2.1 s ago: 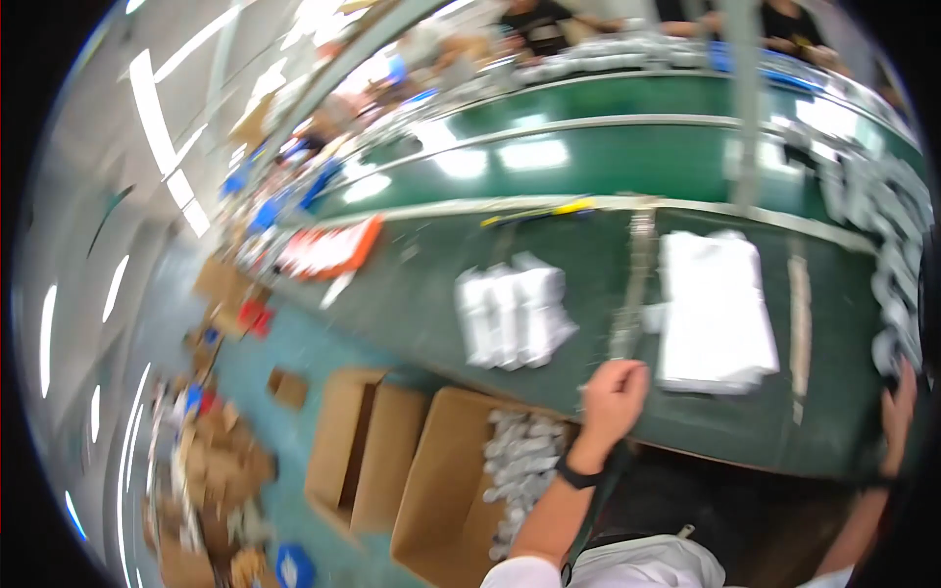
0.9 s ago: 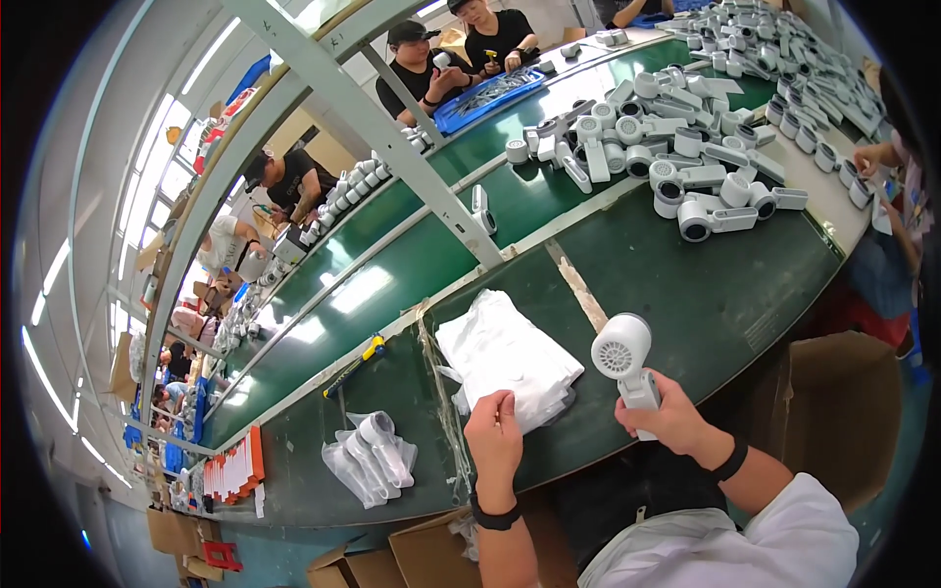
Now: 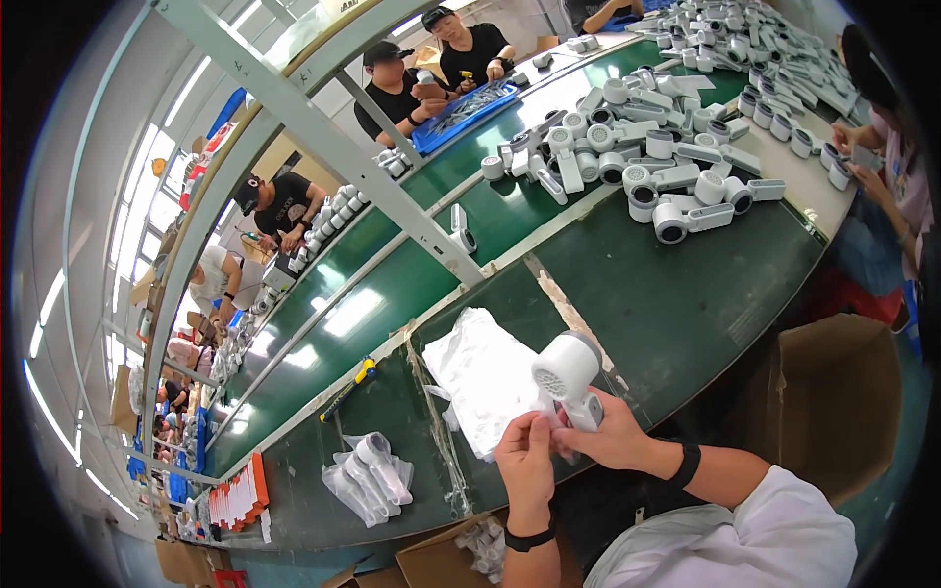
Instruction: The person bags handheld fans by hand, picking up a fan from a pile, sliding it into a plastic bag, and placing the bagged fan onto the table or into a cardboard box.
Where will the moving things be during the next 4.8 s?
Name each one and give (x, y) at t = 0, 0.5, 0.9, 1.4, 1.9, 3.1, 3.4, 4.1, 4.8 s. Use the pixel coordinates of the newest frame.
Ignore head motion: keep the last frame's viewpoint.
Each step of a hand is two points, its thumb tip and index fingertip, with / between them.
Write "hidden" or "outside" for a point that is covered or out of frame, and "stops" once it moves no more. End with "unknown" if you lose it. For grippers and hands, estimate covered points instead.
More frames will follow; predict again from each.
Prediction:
white handheld fan: (570, 382) (603, 386) (581, 455) (555, 416) (563, 395) (346, 498) stops
white handheld fan: (687, 220) (687, 220) (687, 220) (687, 220) (687, 220) (687, 220) (687, 220) (686, 224) (596, 364)
clear plastic bag: (532, 403) (551, 413) (542, 412) (540, 406) (566, 402) (346, 498) stops
left hand: (536, 419)/(540, 416) (513, 421)/(520, 419) (531, 423)/(533, 419) (567, 433)/(562, 428) (558, 448)/(546, 426) (363, 517)/(352, 521) (365, 504)/(356, 501) (486, 459)/(485, 460) (506, 415)/(503, 416)
right hand: (557, 439)/(560, 410) (598, 431)/(593, 401) (609, 465)/(579, 402) (572, 439)/(570, 388) (575, 415)/(574, 385) (578, 441)/(579, 437) (572, 446)/(572, 440) (710, 238)/(703, 214) (601, 406)/(603, 377)

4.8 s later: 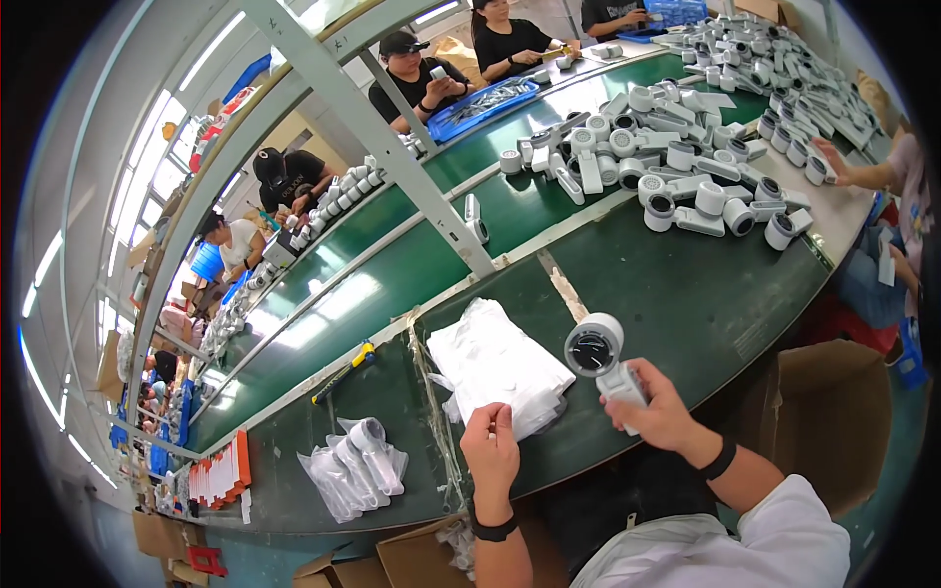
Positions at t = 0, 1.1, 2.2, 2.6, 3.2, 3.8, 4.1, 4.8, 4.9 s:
white handheld fan: (606, 365) (610, 408) (561, 389) (536, 405) (422, 457) (322, 495) (315, 494) (314, 479) (313, 479)
clear plastic bag: (518, 391) (548, 411) (563, 391) (541, 408) (432, 457) (322, 495) (315, 494) (314, 479) (313, 479)
left hand: (509, 410)/(506, 411) (524, 418)/(529, 412) (564, 457)/(557, 439) (564, 443)/(554, 415) (453, 489)/(438, 471) (338, 518)/(319, 520) (337, 502)/(314, 505) (361, 481)/(330, 475) (360, 480)/(328, 474)
right hand: (608, 407)/(611, 378) (629, 437)/(621, 395) (574, 426)/(586, 368) (570, 421)/(574, 393) (576, 451)/(572, 446) (587, 444)/(585, 440) (582, 446)/(582, 442) (577, 455)/(576, 451) (576, 455)/(575, 451)

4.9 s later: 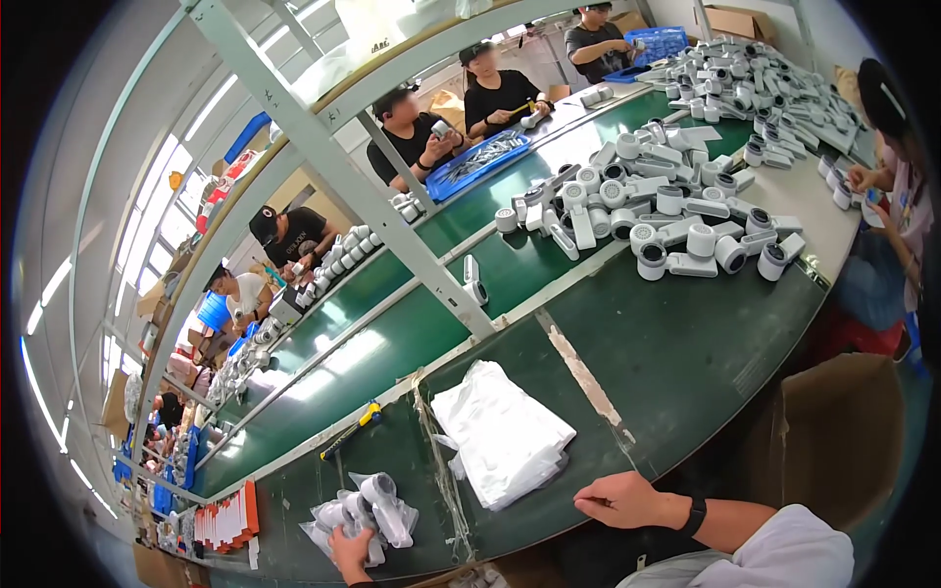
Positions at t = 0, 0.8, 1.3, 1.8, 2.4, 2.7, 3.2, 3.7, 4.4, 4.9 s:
white handheld fan: (337, 519) (337, 519) (333, 523) outside hidden hidden hidden hidden hidden hidden
white handheld fan: (324, 529) (323, 527) (323, 535) outside hidden hidden hidden hidden hidden hidden
bagged white fan: (387, 506) (387, 506) (387, 506) (387, 506) (387, 506) (387, 506) (387, 506) (387, 506) outside outside
bunch of bagged white fans: (357, 519) (358, 521) (357, 522) outside outside outside outside hidden hidden hidden
clear plastic bag: (337, 519) (337, 519) (333, 523) outside hidden hidden hidden hidden hidden hidden
clear plastic bag: (324, 529) (323, 527) (323, 535) outside hidden hidden hidden hidden hidden hidden
left hand: (371, 532)/(338, 525) (369, 531)/(340, 526) (370, 533)/(344, 529) outside outside outside outside (403, 560)/(375, 554) outside outside
right hand: (581, 505)/(580, 500) (580, 506)/(580, 501) (588, 499)/(588, 496) (597, 494)/(597, 491) (600, 487)/(602, 485) (608, 482)/(611, 483) (606, 489)/(606, 488) (587, 495)/(589, 496) (588, 500)/(588, 499) (595, 493)/(592, 493)

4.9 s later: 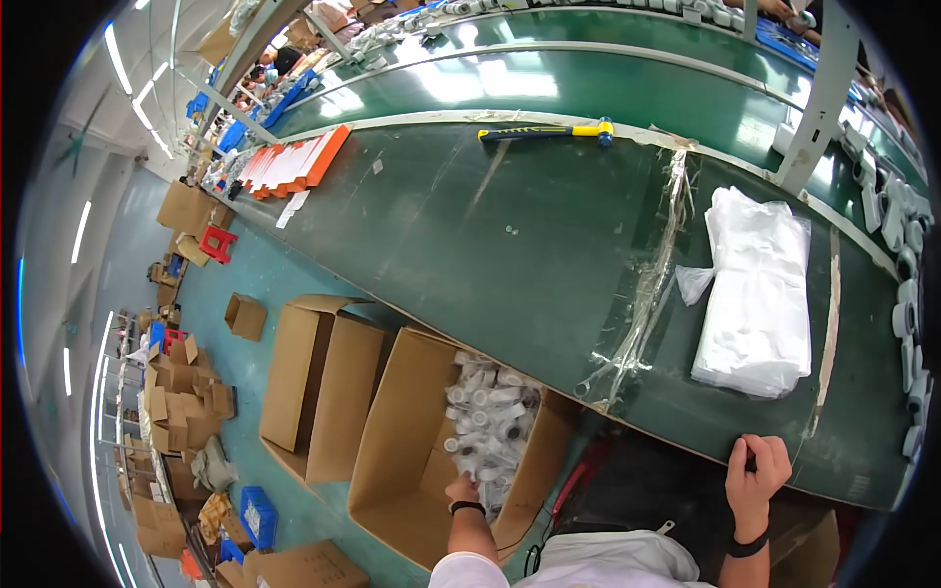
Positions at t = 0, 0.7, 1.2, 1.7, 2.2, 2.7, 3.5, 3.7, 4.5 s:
white handheld fan: hidden hidden hidden hidden hidden (897, 432) (831, 396) (829, 395) (765, 451)
clear plastic bag: hidden hidden hidden hidden hidden hidden (766, 302) (761, 319) (777, 372)
left hand: (466, 469)/(464, 473) (473, 445)/(474, 442) (467, 378)/(466, 368) (602, 308)/(596, 300) (604, 304)/(598, 300) (604, 303)/(604, 303) (738, 351)/(737, 343) (743, 341)/(740, 331) (770, 369)/(765, 364)
right hand: (745, 441)/(748, 441) (747, 437)/(749, 442) (734, 442)/(738, 442) (880, 451)/(888, 443) unknown

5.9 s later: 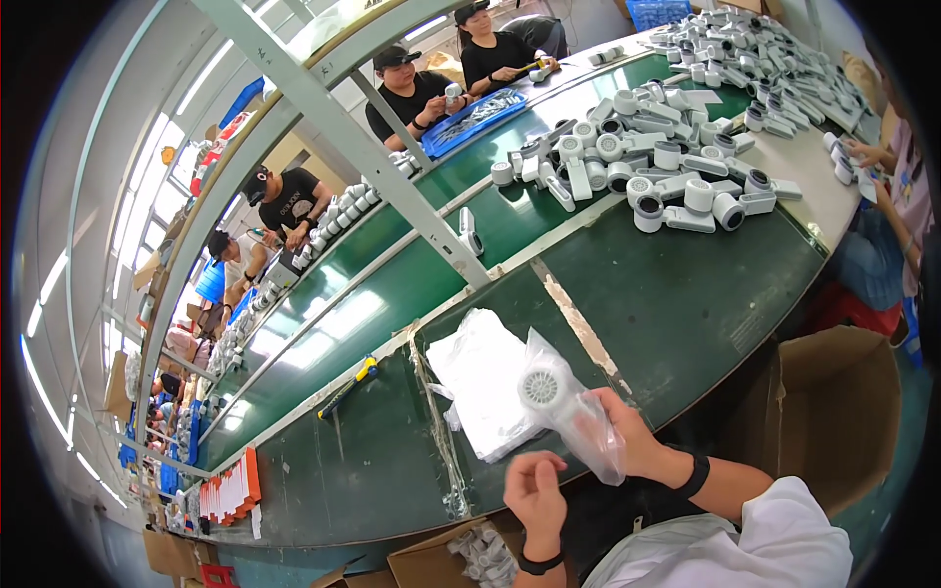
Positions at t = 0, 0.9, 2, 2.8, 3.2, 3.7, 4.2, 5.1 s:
white handheld fan: (560, 406) (366, 464) (378, 451) stops
white handheld fan: (648, 212) (648, 212) (655, 227) (615, 387) (583, 448) (561, 446) (558, 432) (542, 423)
clear plastic bag: (568, 409) (367, 466) (378, 452) stops
clear plastic bag: hidden hidden hidden (511, 392) (526, 410) (530, 410) (538, 421) (545, 425)
left hand: (572, 467)/(563, 453) (392, 492)/(375, 490) (464, 462)/(460, 460) (505, 424)/(500, 421) (515, 425)/(514, 423) (516, 439)/(514, 437) (542, 447)/(538, 443) (566, 463)/(559, 438)
right hand: (573, 431)/(577, 405) (585, 439)/(588, 436) (674, 245)/(672, 227) (614, 420)/(605, 407) (593, 479)/(582, 445) (580, 464)/(565, 418) (577, 456)/(571, 410) (559, 453)/(559, 425)

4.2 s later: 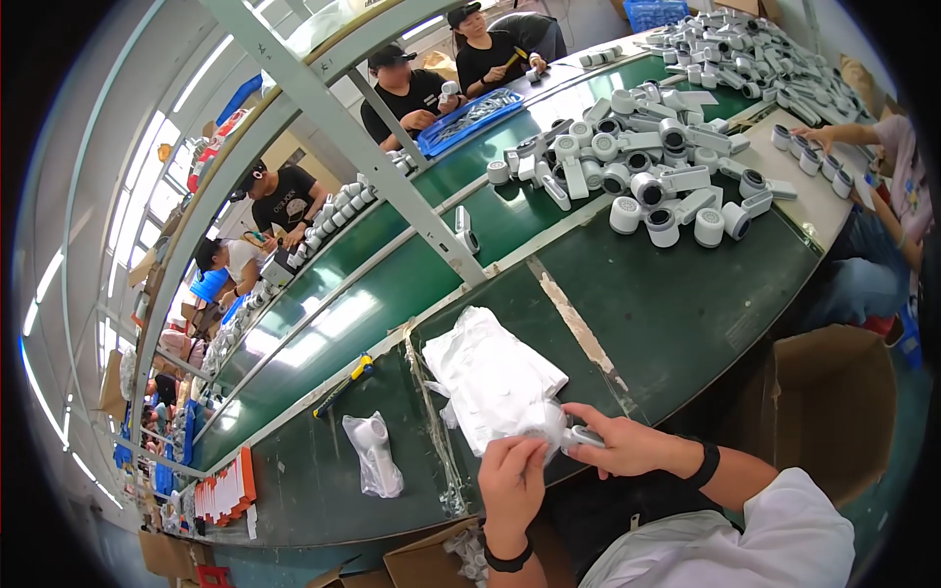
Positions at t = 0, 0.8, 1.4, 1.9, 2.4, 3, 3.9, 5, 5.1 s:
white handheld fan: (556, 429) (539, 421) (385, 491) (364, 468) stops
white handheld fan: (743, 216) (743, 216) (743, 216) (743, 216) (743, 216) (746, 224) (626, 357) (606, 366) (600, 367)
clear plastic bag: (535, 419) (542, 422) (395, 490) (364, 469) stops
clear plastic bag: hidden hidden hidden hidden hidden hidden (498, 379) (528, 403) (530, 404)
left hand: (540, 444)/(536, 440) (564, 461)/(556, 435) (419, 516)/(403, 504) (377, 498)/(356, 500) (470, 461)/(463, 456) (472, 456)/(472, 458) (512, 414)/(508, 412) (522, 428)/(526, 417) (513, 429)/(517, 420)
right hand: (574, 453)/(568, 408) (557, 450)/(557, 423) (569, 462)/(569, 456) (580, 443)/(581, 439) (635, 368)/(634, 355) (763, 221)/(758, 211) (631, 388)/(630, 376) (590, 409)/(593, 383) (587, 412)/(590, 388)

